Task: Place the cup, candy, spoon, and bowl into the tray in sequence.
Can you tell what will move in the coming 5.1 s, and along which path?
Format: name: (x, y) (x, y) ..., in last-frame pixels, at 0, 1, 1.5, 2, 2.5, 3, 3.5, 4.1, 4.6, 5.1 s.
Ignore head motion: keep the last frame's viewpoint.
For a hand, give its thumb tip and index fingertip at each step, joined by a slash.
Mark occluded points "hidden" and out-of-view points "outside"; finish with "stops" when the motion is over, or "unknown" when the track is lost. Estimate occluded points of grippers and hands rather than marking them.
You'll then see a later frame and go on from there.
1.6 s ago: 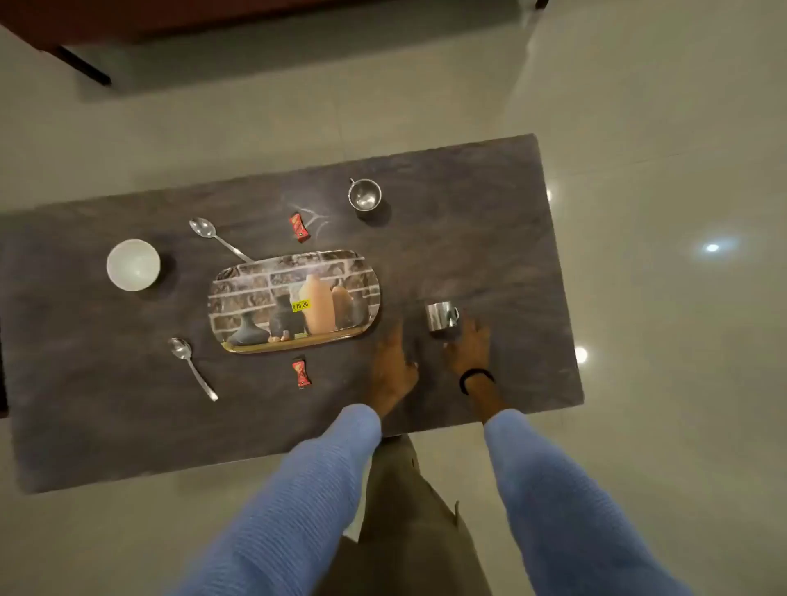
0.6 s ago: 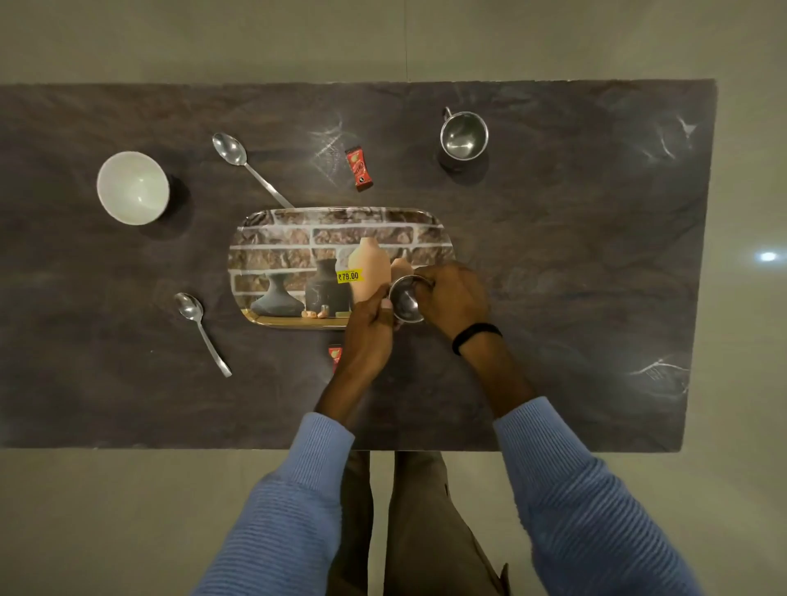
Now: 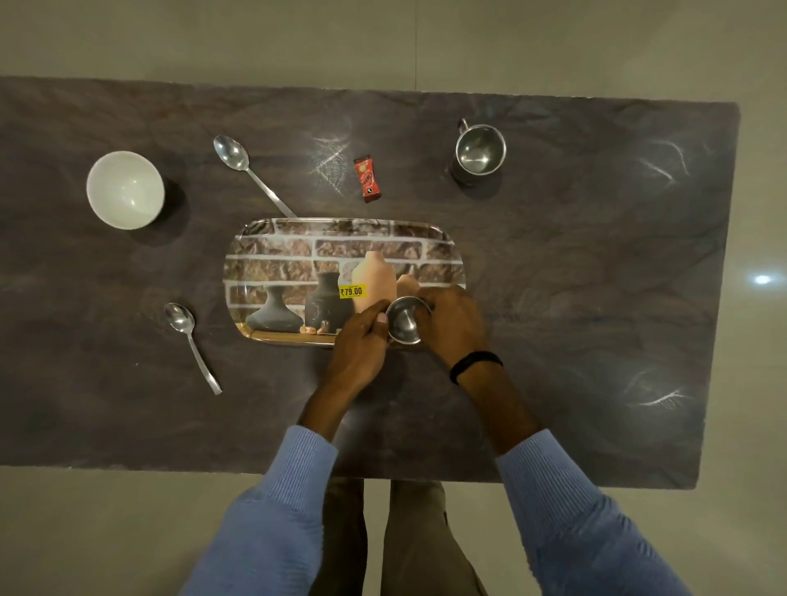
small steel cup: (480, 150) (448, 194) (410, 268) (409, 262) stops
red wrapped candy: (368, 178) (368, 178) (368, 178) (368, 178) (368, 178) (368, 178) (368, 178) (359, 178) (354, 256) (356, 252)
left hand: (381, 315)/(395, 304) (437, 185)/(443, 163) (399, 257)/(410, 238) (397, 248)/(410, 230) (399, 320)/(394, 301) (404, 330)/(392, 312) (328, 208)/(323, 204) (355, 169)/(347, 167) (345, 259)/(345, 263) (332, 265)/(338, 269)
right hand: (416, 303)/(414, 315) (465, 201)/(467, 225) (425, 273)/(431, 287) (424, 263)/(429, 279) (416, 354)/(419, 315) (437, 323)/(423, 296) (396, 167)/(400, 171) (368, 179)/(373, 181) (355, 233)/(356, 233) (368, 232)/(364, 229)

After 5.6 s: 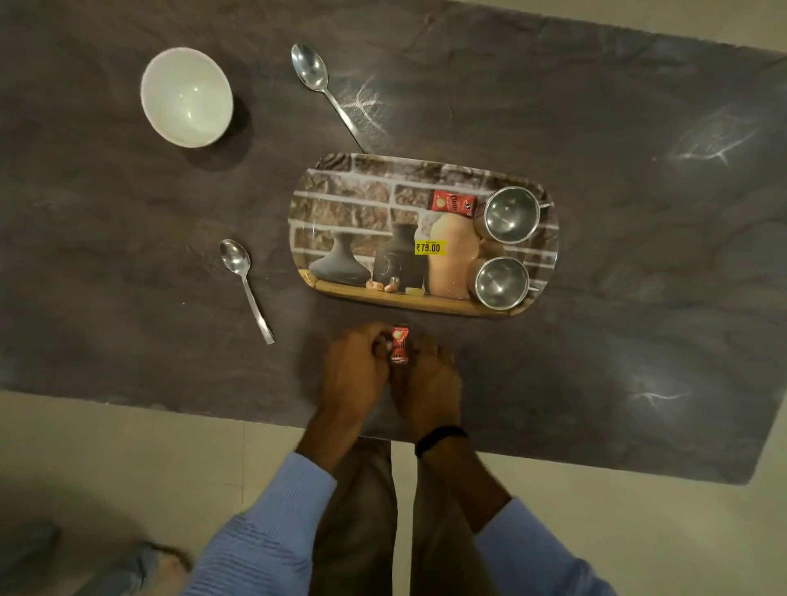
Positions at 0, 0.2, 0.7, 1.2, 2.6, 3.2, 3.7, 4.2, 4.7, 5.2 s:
red wrapped candy: (400, 344) (399, 343) (431, 267) (438, 268) (438, 269) hidden hidden (449, 274) stops
steel spoon: (331, 98) (331, 98) (331, 98) (331, 98) (331, 98) (332, 104) (378, 92) (398, 220) (410, 231) (412, 232)
left hand: (389, 344)/(391, 332) (394, 345)/(386, 328) (410, 266)/(412, 267) (421, 258)/(423, 272) (393, 235)/(404, 227) (303, 46)/(299, 52) (354, 17)/(357, 15) (400, 162)/(403, 163) (416, 182)/(418, 183) (412, 181)/(414, 170)
right hand: (390, 350)/(407, 349) (393, 350)/(403, 345) (467, 269)/(469, 256) (447, 303)/(436, 294) (425, 297)/(424, 278) (359, 129)/(366, 127) (383, 140)/(380, 150) (394, 249)/(396, 255) (401, 260)/(405, 264) (403, 262)/(407, 266)

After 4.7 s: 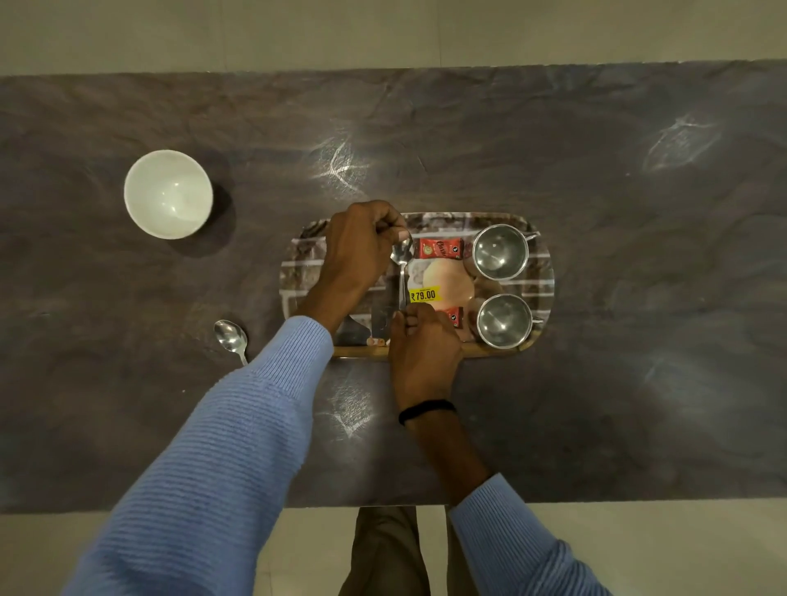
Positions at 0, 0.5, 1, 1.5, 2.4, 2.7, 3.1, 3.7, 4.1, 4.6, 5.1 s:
steel spoon: (241, 355) (241, 355) (220, 378) (214, 355) (363, 275) (365, 275) (362, 280) (367, 275) stops
white bowl: (168, 194) (168, 194) (168, 194) (168, 194) (168, 194) (168, 194) (168, 194) (168, 194) (169, 195) (274, 267) (319, 290)
left hand: (400, 234)/(402, 235) (396, 234)/(396, 223) (220, 331)/(219, 316) (222, 304)/(228, 301) (364, 236)/(367, 237) (360, 235)/(366, 235) (352, 237)/(358, 237) (183, 179)/(176, 176) (157, 214)/(154, 212) (242, 283)/(236, 271) (289, 302)/(279, 285)
right hand: (398, 312)/(403, 314) (400, 313)/(405, 317) (270, 383)/(277, 396) (252, 367)/(258, 375) (368, 297)/(376, 301) (368, 296)/(377, 299) (363, 298)/(372, 300) (326, 276)/(329, 279) (207, 198)/(223, 204) (311, 279)/(308, 270) (352, 299)/(352, 289)

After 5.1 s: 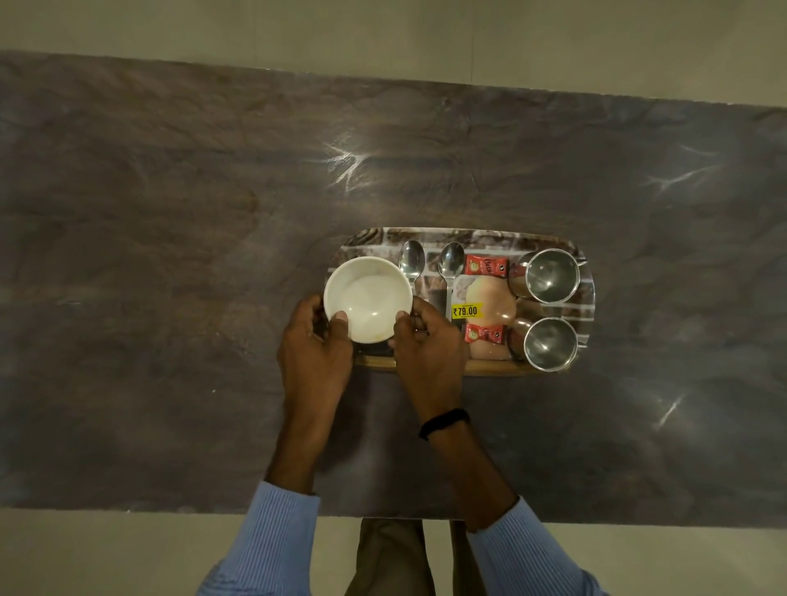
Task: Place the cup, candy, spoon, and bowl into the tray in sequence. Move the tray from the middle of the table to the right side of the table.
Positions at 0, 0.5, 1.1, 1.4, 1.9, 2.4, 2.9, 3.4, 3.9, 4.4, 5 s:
small steel cup: (550, 344) (550, 344) (550, 344) (550, 344) (597, 368) (741, 404) outside (775, 402) outside outside hidden
small steel cup: (552, 275) (552, 275) (552, 275) (551, 276) (616, 298) outside outside outside outside outside hidden
red wrapped candy: (487, 265) (487, 265) (487, 265) (487, 265) (546, 273) (732, 302) outside outside outside outside hidden
red wrapped candy: (484, 333) (484, 333) (484, 333) (483, 333) (523, 342) (667, 350) (744, 347) (738, 344) (748, 341) (748, 341) hidden
steel spoon: (449, 294) (449, 294) (449, 294) (449, 296) (497, 297) (677, 296) outside outside (783, 308) (783, 308) hidden
steel spoon: (411, 281) (411, 281) (411, 281) (413, 296) (459, 287) (650, 266) outside outside outside outside hidden
white bowl: (368, 300) (370, 295) (370, 295) (367, 296) (417, 274) (643, 225) outside outside outside outside hidden
printed serving tray: (460, 301) (460, 301) (458, 302) (455, 302) (493, 304) (648, 308) (737, 320) (727, 320) (736, 320) (738, 311) (738, 311)
left hand: (339, 310)/(328, 291) (300, 275)/(303, 282) (326, 272)/(337, 281) (329, 272)/(336, 280) (379, 238)/(379, 252) (632, 168)/(603, 187) outside outside outside (689, 188)/(653, 191) (89, 313)/(103, 319)
right hand: (403, 311)/(400, 301) (461, 379)/(455, 382) (592, 293)/(580, 297) (591, 296)/(578, 297) (638, 331)/(629, 324) (773, 407)/(765, 400) outside/(778, 437) (778, 444)/(762, 436) (758, 446)/(761, 442) (708, 401)/(723, 393) (350, 326)/(362, 317)

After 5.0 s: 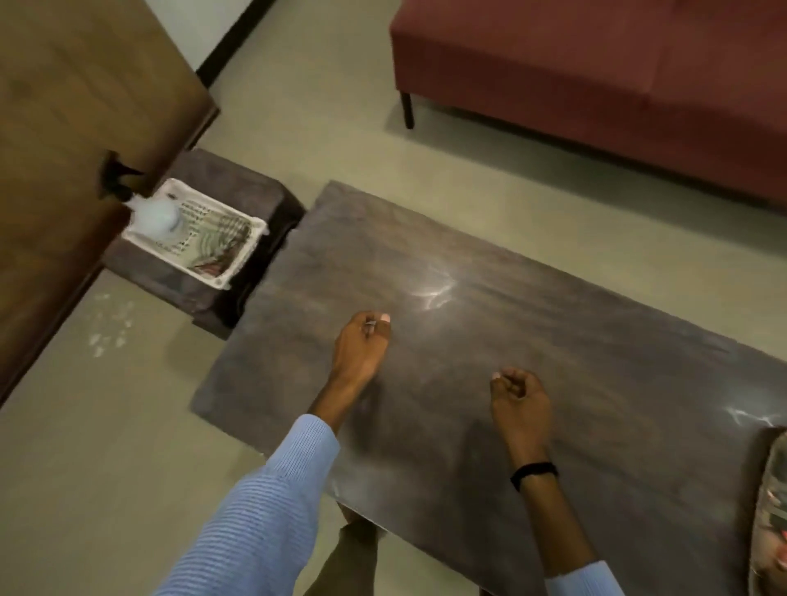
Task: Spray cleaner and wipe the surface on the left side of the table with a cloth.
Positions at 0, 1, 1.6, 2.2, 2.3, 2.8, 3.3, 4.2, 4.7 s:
spray bottle with black nozzle: (148, 211) (99, 193) (101, 184) (108, 198) (125, 209) (243, 254) (265, 257) (244, 254) (243, 261)
green and white checked cloth: (219, 241) (180, 223) (165, 209) (213, 210) (242, 217) (334, 249) (346, 249) (352, 191) (350, 191)
left hand: (384, 318)/(385, 324) (143, 203)/(126, 209) (140, 174)/(145, 171) (163, 182)/(175, 193) (195, 193)/(199, 204) (299, 219)/(295, 232) (316, 231)/(310, 248) (296, 250)/(293, 263) (295, 262)/(290, 274)
right hand: (497, 381)/(503, 380) (200, 262)/(209, 230) (187, 246)/(196, 228) (263, 234)/(271, 222) (285, 239)/(295, 232) (353, 275)/(365, 263) (359, 279)/(370, 264) (342, 203)/(371, 194) (340, 206)/(363, 190)

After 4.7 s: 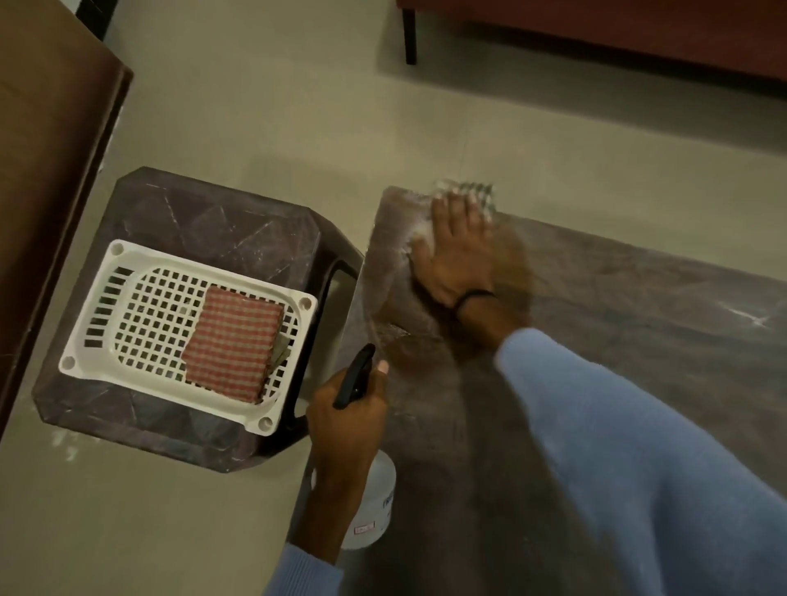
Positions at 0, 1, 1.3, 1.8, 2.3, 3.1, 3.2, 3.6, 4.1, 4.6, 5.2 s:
spray bottle with black nozzle: (363, 479) (355, 524) (353, 549) outside outside outside outside outside outside outside outside
green and white checked cloth: (455, 217) (470, 262) (393, 343) (386, 365) (364, 394) (453, 381) (453, 383) (386, 381) (413, 376) (405, 459) (369, 503)
left hand: (384, 362)/(383, 389) (367, 400)/(369, 419) (361, 415)/(360, 435) (374, 457)/(373, 482) (379, 492)/(380, 518) (408, 565)/outside (398, 573)/outside outside outside outside outside
right hand: (414, 233)/(439, 194) (438, 287)/(449, 246) (385, 381)/(377, 338) (384, 406)/(370, 366) (368, 435)/(350, 395) (444, 415)/(434, 371) (443, 416)/(434, 371) (368, 415)/(361, 366) (381, 399)/(389, 353) (392, 498)/(384, 452) (355, 546)/(344, 496)

